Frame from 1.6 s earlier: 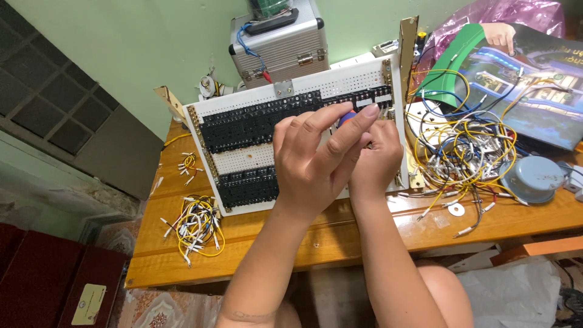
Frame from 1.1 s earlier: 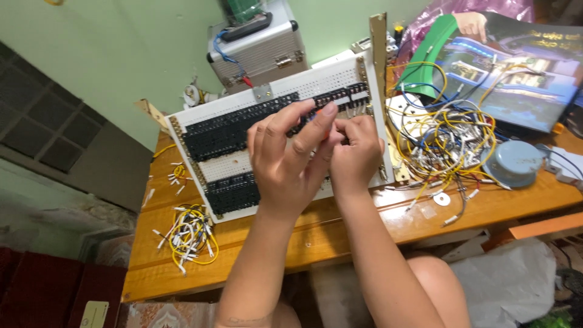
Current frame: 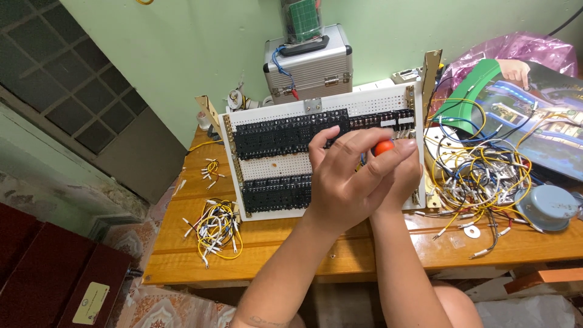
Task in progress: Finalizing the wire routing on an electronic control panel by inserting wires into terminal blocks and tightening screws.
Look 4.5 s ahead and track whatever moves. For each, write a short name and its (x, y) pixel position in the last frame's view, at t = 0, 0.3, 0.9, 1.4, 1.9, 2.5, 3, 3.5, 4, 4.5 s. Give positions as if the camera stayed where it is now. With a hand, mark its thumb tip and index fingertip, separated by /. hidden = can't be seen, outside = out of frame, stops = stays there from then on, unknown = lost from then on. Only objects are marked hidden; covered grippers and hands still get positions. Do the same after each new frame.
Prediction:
orange and blue screwdriver: (383, 148) (379, 143) (374, 145) (372, 146) (375, 160) (382, 167) (389, 172) (378, 184) (390, 203) (397, 199)
short black wire with white ends: hidden hidden hidden hidden hidden hidden hidden (406, 188) (399, 161) (394, 158)
left hand: (389, 153)/(409, 147) (401, 161)/(408, 140) (388, 152)/(399, 133) (390, 151)/(392, 134) (382, 160)/(393, 127) (380, 156)/(401, 135) (379, 160)/(404, 141) (397, 181)/(389, 162) (402, 208)/(400, 189) (401, 209)/(406, 201)
right hand: (374, 142)/(384, 155) (393, 142)/(389, 153) (382, 145)/(381, 150) (388, 142)/(387, 162) (379, 147)/(380, 162) (385, 148)/(380, 155) (397, 169)/(393, 164) (411, 206)/(404, 199) (408, 181)/(402, 169) (390, 177)/(394, 169)

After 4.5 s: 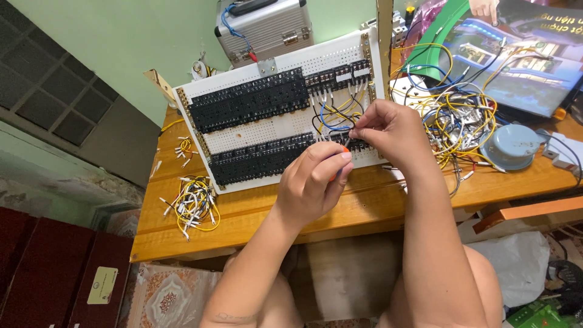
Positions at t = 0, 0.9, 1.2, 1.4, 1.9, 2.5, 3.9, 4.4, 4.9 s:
orange and blue screwdriver: (343, 155) (335, 161) (354, 176) (343, 168) (346, 171) (357, 176) (339, 174) (342, 188) (349, 180)
left hand: (349, 164)/(349, 156) (345, 171)/(357, 161) (361, 192)/(384, 171) (357, 184)/(374, 172) (363, 194)/(367, 182) (377, 196)/(382, 196) (355, 192)/(360, 196) (351, 198)/(367, 193) (371, 212)/(383, 202)
right hand: (352, 135)/(354, 126) (352, 129)/(359, 127) (354, 125)/(364, 125) (356, 127)/(367, 126) (355, 129)/(365, 127) (359, 128)/(361, 126) (342, 134)/(342, 127) (349, 130)/(355, 129) (347, 128)/(354, 125)

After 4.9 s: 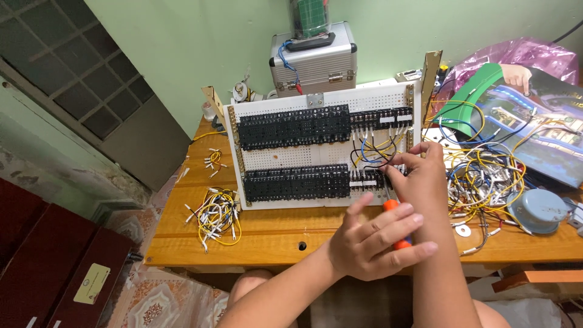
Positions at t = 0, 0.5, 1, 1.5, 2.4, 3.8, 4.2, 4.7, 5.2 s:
orange and blue screwdriver: (394, 217) (395, 216) (394, 213) (392, 213) (396, 214) (341, 163) (344, 173) (342, 175) (383, 136)
left hand: (414, 252)/(430, 245) (411, 249)/(429, 246) (409, 251)/(425, 242) (406, 244)/(425, 243) (407, 247)/(432, 256) (339, 186)/(329, 178) (348, 194)/(342, 188) (342, 197)/(335, 193) (388, 153)/(390, 138)
right hand: (383, 166)/(390, 164) (383, 166)/(391, 165) (382, 167)/(389, 166) (383, 167)/(389, 166) (382, 166)/(390, 167) (386, 156)/(384, 146) (369, 167)/(376, 161) (429, 144)/(434, 144) (404, 157)/(407, 150)

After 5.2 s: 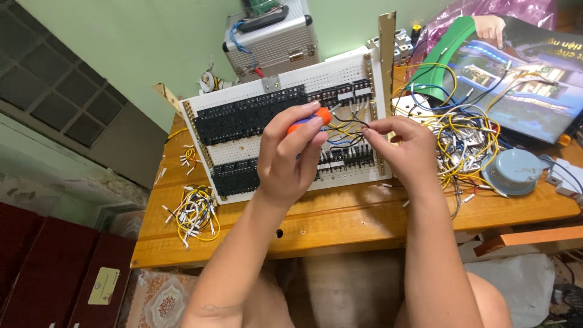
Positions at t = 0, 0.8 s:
orange and blue screwdriver: (314, 119) (345, 114)
left hand: (325, 136)/(319, 120) (357, 129)/(370, 113)

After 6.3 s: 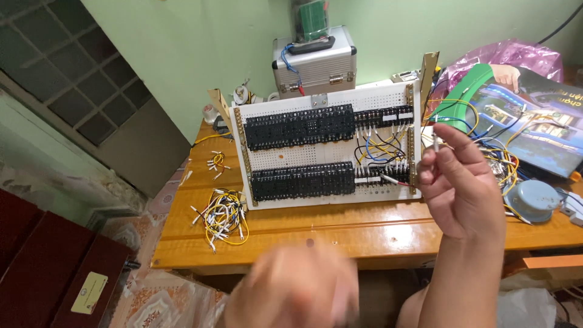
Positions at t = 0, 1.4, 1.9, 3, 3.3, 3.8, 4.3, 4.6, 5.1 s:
short red wire with white ends: (415, 185) (403, 161) (389, 158) (383, 153) stops
left hand: (340, 294)/(331, 313) (384, 170)/(386, 165) (379, 170)/(381, 167) (379, 167)/(381, 162) (381, 166)/(381, 163) (378, 168)/(378, 164) (377, 165)/(378, 161) (378, 166)/(379, 165) (379, 165)/(378, 167)
right hand: (442, 154)/(439, 129) (412, 151)/(430, 134) (392, 154)/(406, 136) (387, 155)/(392, 148) (388, 156)/(392, 148) (387, 156)/(391, 149) stops

